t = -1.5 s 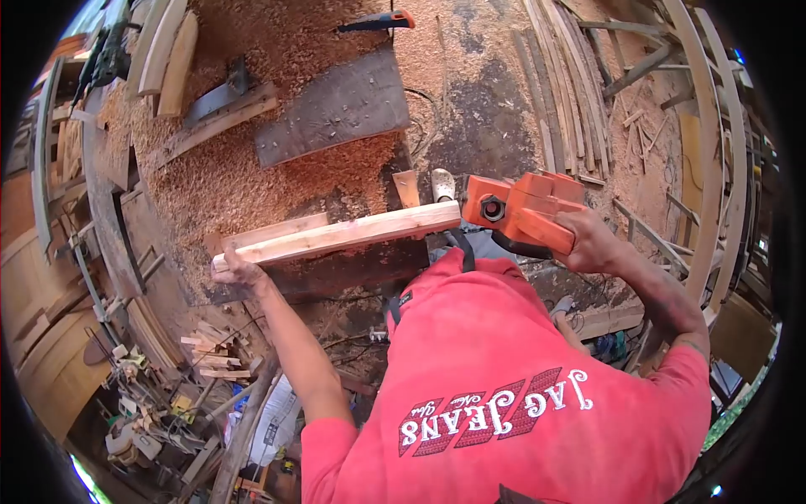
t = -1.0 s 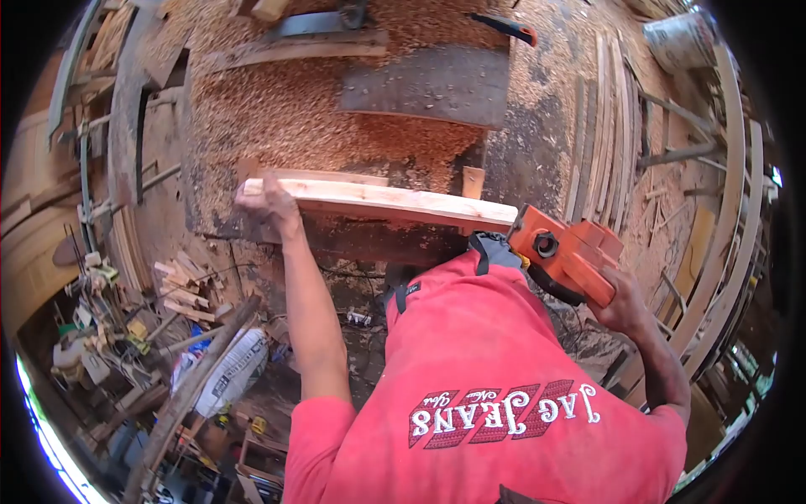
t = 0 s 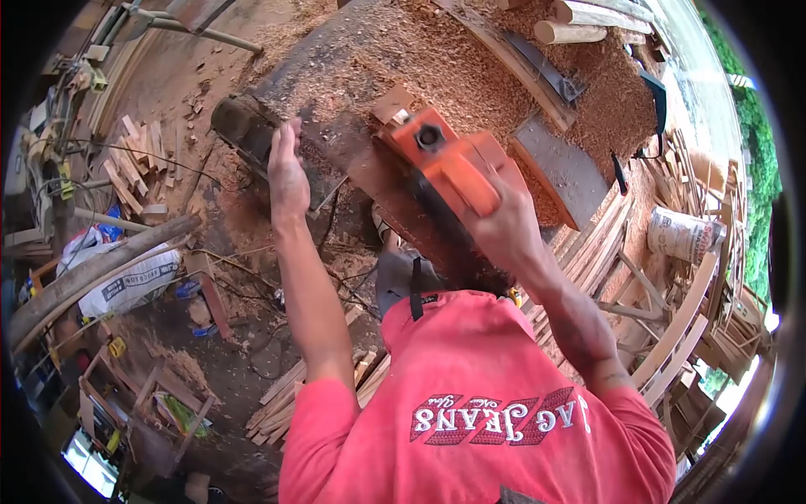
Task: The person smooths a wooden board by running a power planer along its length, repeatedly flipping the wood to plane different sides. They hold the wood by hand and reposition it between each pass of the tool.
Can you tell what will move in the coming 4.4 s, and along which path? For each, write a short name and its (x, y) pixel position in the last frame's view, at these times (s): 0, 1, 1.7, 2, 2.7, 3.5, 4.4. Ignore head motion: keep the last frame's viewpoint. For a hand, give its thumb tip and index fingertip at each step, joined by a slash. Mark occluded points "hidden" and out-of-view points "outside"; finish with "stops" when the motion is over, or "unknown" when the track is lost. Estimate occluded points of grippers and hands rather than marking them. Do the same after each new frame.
orange power planer: (451, 170) (546, 305) (452, 180) (388, 101) (598, 335) (610, 299) (595, 320)
long pale wooden board: (435, 161) (476, 209) (461, 200) (461, 200) (465, 211) (489, 285) (499, 226)
left hand: (285, 123)/(298, 114) (421, 118)/(385, 105) (295, 146)/(306, 143) (285, 217)/(293, 212) (455, 169)/(393, 165) (438, 186)/(467, 168) (477, 174)/(438, 172)
right hand: (469, 202)/(472, 184) (554, 336)/(558, 310) (473, 204)/(479, 200) (403, 106)/(408, 95) (606, 337)/(610, 325) (614, 306)/(614, 300) (598, 323)/(599, 321)

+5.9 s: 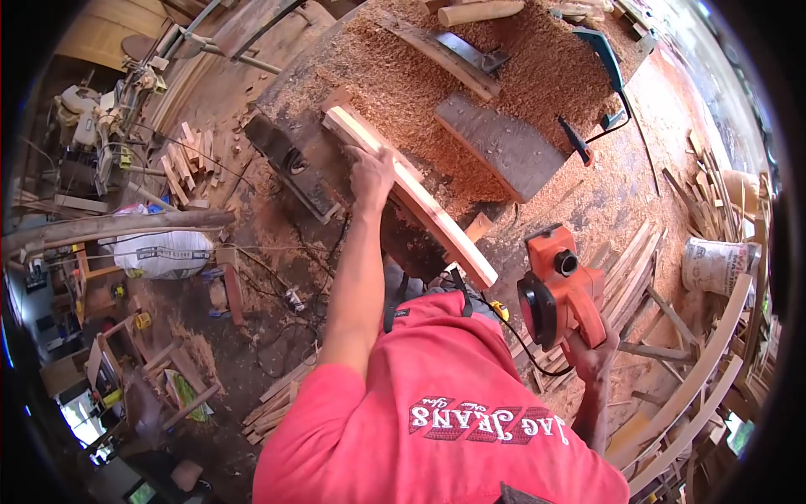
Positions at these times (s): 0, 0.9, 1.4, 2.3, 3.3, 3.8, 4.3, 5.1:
orange power planer: (563, 287) (539, 311) (491, 280) (351, 140) (520, 297) (495, 290) (417, 193) (305, 83)
long pale wooden board: (413, 195) (416, 193) (400, 176) (336, 129) (403, 175) (405, 174) (346, 131) (326, 149)
left hand: (384, 146)/(340, 145) (371, 125)/(323, 121) (361, 116)/(318, 110) (294, 97)/(309, 109) (351, 110)/(338, 100) (349, 106)/(338, 95) (350, 103)/(341, 98) (285, 163)/(288, 166)
right hand: (569, 331)/(574, 319) (547, 350)/(553, 337) (501, 316)/(505, 304) (355, 162)/(361, 150) (522, 334)/(532, 322) (499, 329)/(508, 320) (425, 224)/(432, 212) (312, 87)/(327, 75)

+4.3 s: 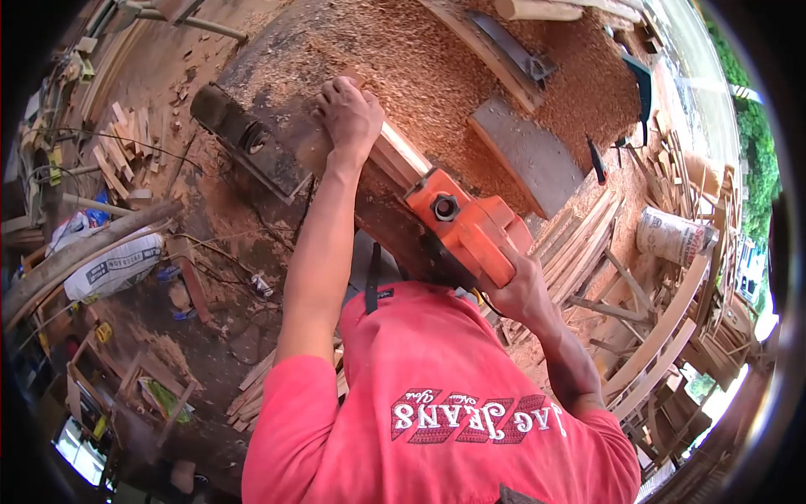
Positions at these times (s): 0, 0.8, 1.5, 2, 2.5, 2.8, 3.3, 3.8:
orange power planer: (470, 231) (359, 90) (558, 331) (517, 306) (480, 253) (440, 215) (337, 123) (500, 172)
long pale wooden board: (409, 166) (406, 211) (478, 239) (464, 220) (423, 191) (337, 170) (337, 170) (397, 219)
left hand: (363, 90)/(348, 81) (273, 170)/(272, 170) (389, 114)/(318, 100) (379, 112)/(314, 93) (381, 112)/(320, 94) (316, 90)/(327, 100) (218, 182)/(226, 172) (420, 155)/(357, 137)
right hand: (482, 269)/(488, 255) (384, 108)/(396, 83) (555, 361)/(562, 349) (525, 339)/(530, 330) (496, 293)/(496, 275) (457, 252)/(465, 240) (353, 135)/(350, 121) (533, 197)/(537, 173)

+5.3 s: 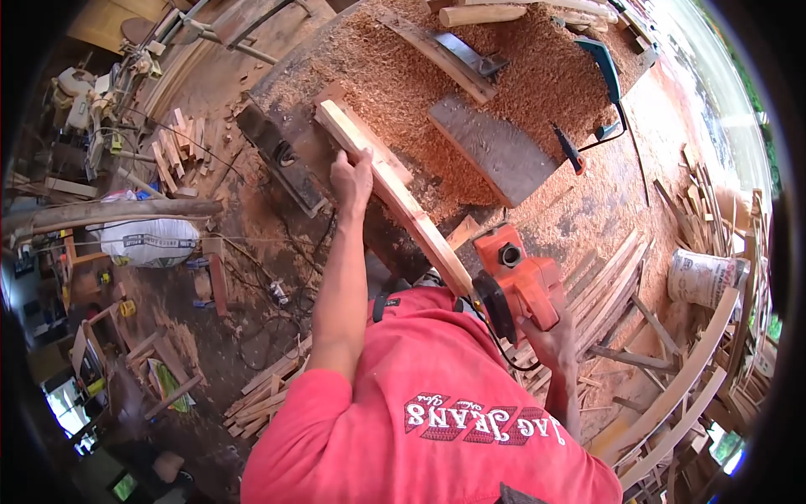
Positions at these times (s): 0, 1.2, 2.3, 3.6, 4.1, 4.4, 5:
orange power planer: (519, 280) (341, 130) (529, 306) (439, 228) (360, 146) (297, 103) (490, 227)
long pale wooden board: (394, 195) (339, 154) (389, 183) (374, 162) (330, 124) (330, 124) (376, 173)
left hand: (370, 146)/(357, 151) (269, 129)/(274, 132) (379, 141)/(329, 134) (373, 131)/(326, 128) (277, 121)/(269, 125) (252, 182)/(253, 187) (397, 142)/(337, 134)
right hand: (522, 316)/(527, 300) (345, 144)/(359, 141) (535, 320)/(541, 319) (450, 261)/(452, 250) (369, 165)/(375, 149) (298, 106)/(310, 93) (500, 245)/(510, 244)

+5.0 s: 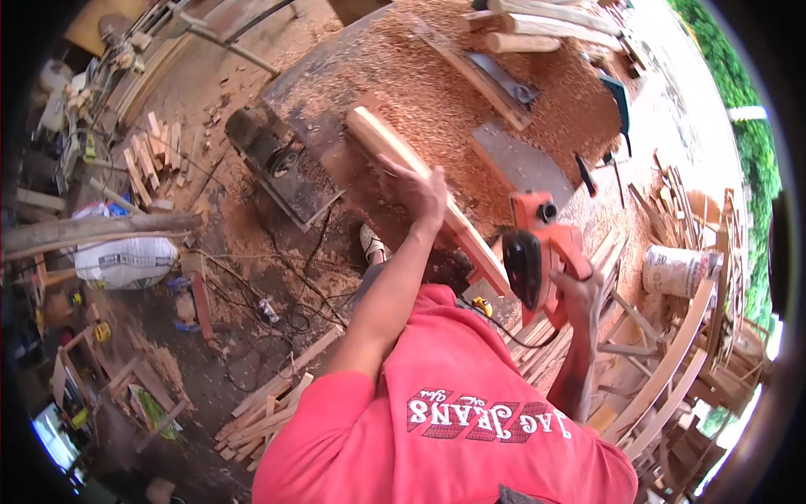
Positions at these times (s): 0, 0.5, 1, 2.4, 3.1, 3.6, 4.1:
orange power planer: (544, 255) (574, 338) (533, 322) (393, 108) (571, 327) (528, 303) (484, 237)
long pale wooden board: (435, 199) (454, 222) (450, 215) (403, 182) (464, 218) (456, 205) (417, 174)
left hand: (440, 164)/(379, 151) (428, 170)/(368, 160) (413, 152)/(364, 142) (327, 182)/(319, 182) (428, 163)/(375, 148) (426, 161)/(373, 155) (389, 151)/(374, 154)
right hand: (556, 271)/(561, 269) (575, 354)/(579, 349) (540, 353)/(544, 348) (407, 103)/(413, 95) (572, 344)/(575, 339) (536, 334)/(537, 311) (498, 270)/(501, 261)

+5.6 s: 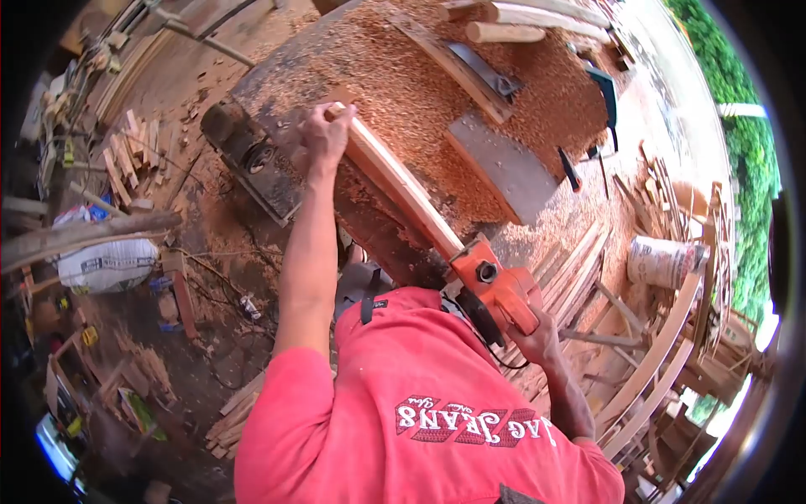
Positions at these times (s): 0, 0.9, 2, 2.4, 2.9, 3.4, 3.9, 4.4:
orange power planer: (495, 290) (368, 128) (529, 309) (482, 292) (393, 187) (329, 83) (504, 304) (483, 268)
long pale wooden board: (398, 180) (371, 178) (424, 213) (408, 193) (353, 143) (353, 143) (406, 192) (404, 188)
left hand: (353, 103)/(333, 103) (235, 174)/(236, 168) (384, 145)/(328, 140) (362, 118)/(329, 107) (251, 128)/(253, 126) (260, 196)/(265, 190) (371, 122)/(319, 123) (371, 123)/(318, 120)
right hand: (507, 322)/(511, 304) (389, 146)/(391, 137) (537, 343)/(543, 332) (492, 326)/(493, 308) (411, 213)/(417, 204) (347, 89)/(351, 81) (515, 336)/(520, 319) (493, 302)/(493, 283)

